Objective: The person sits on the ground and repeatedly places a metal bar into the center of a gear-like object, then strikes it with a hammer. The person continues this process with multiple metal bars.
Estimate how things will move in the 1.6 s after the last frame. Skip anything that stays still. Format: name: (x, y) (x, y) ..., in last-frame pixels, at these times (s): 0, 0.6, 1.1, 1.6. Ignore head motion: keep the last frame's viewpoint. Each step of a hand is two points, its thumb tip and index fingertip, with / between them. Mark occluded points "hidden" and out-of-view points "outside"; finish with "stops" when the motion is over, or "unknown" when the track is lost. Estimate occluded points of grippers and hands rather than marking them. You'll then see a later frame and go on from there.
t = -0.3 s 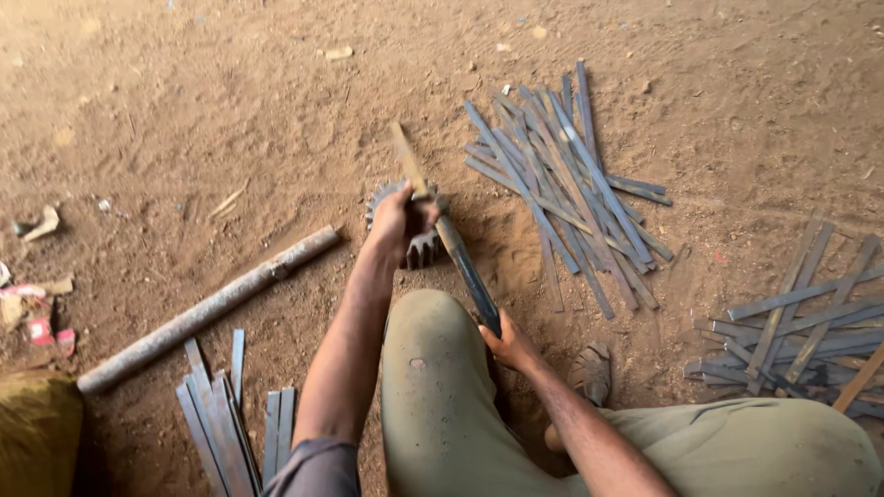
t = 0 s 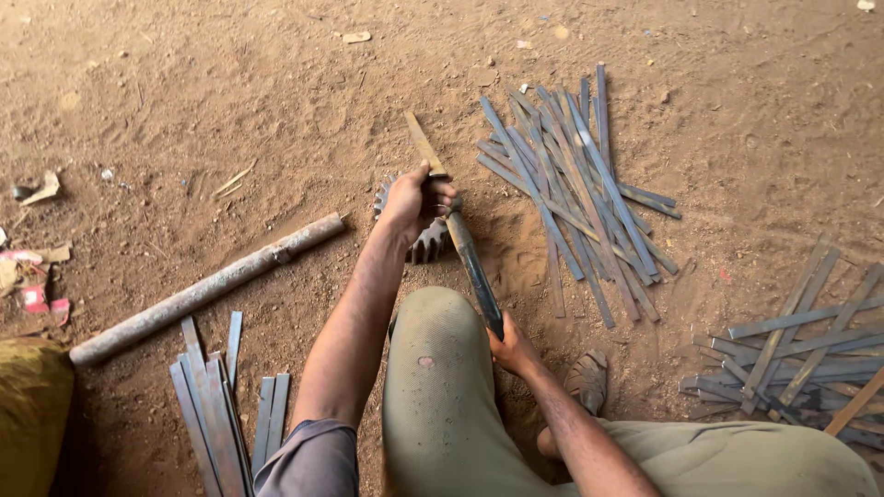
ball-peen hammer with dark handle: (467, 258) (471, 258) (473, 198) (457, 205)
flat metal bar: (430, 156) (403, 207) (401, 264) (398, 258)
left hand: (421, 162)/(448, 177) (406, 315)/(404, 317) (405, 373)/(386, 373) (389, 384)/(386, 384)
right hand: (483, 328)/(493, 322) (487, 326)/(496, 325) (482, 299)/(492, 289) (472, 293)/(480, 292)

